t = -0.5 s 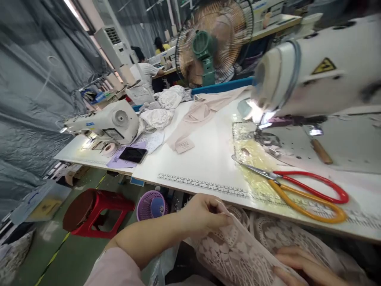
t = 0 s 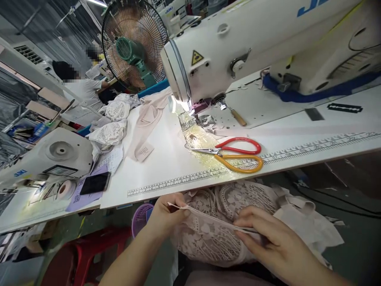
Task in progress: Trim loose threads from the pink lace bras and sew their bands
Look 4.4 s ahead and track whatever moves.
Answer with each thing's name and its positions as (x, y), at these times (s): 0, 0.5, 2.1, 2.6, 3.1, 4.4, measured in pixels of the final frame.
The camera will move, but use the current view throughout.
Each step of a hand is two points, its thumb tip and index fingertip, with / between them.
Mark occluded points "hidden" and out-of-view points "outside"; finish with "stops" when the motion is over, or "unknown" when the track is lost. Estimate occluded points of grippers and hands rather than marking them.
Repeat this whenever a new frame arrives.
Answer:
pink lace bra: (213, 238) (212, 235) (219, 241) (222, 263) (215, 250) (220, 253)
left hand: (192, 212)/(184, 212) (192, 209)/(186, 209) (204, 249)/(193, 270) outside (197, 262)/(186, 272) (197, 253)/(196, 254)
right hand: (237, 229)/(233, 231) (238, 237)/(231, 236) unknown

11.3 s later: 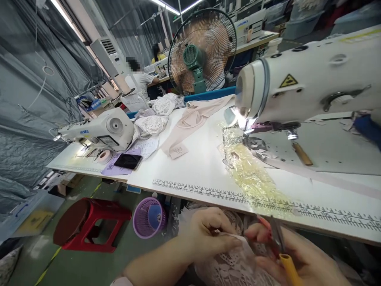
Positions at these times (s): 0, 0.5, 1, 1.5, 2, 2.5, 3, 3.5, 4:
red and orange handled scissors: hidden (269, 252) (268, 253) (261, 253) (264, 258) (266, 263) outside hidden hidden
pink lace bra: (233, 265) (230, 265) (230, 267) (229, 269) (229, 272) (227, 280) (243, 281) (254, 285) (261, 269)
left hand: (248, 246)/(233, 245) (247, 247)/(236, 242) (248, 250)/(240, 247) (247, 249)/(237, 248) (241, 257)/(235, 246) (244, 260)/(236, 256) (214, 228)/(210, 230) (199, 233)/(200, 231) (188, 212)/(186, 211)

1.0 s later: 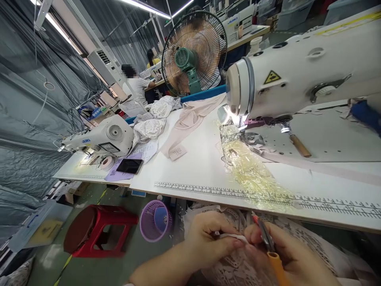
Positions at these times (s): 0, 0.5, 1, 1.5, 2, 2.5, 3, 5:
red and orange handled scissors: (270, 249) (263, 249) (266, 254) (269, 259) outside hidden hidden (320, 174)
pink lace bra: (232, 265) (231, 267) (231, 270) (230, 278) (246, 278) (254, 281) (262, 265) (254, 275)
left hand: (247, 247)/(241, 244) (246, 246)/(238, 245) (240, 254)/(236, 244) (244, 257)/(237, 253) (214, 226)/(211, 229) (199, 232)/(199, 231) (188, 212)/(186, 212) (182, 221)/(181, 221)
right hand: (242, 251)/(249, 245) (239, 243)/(246, 247) unknown

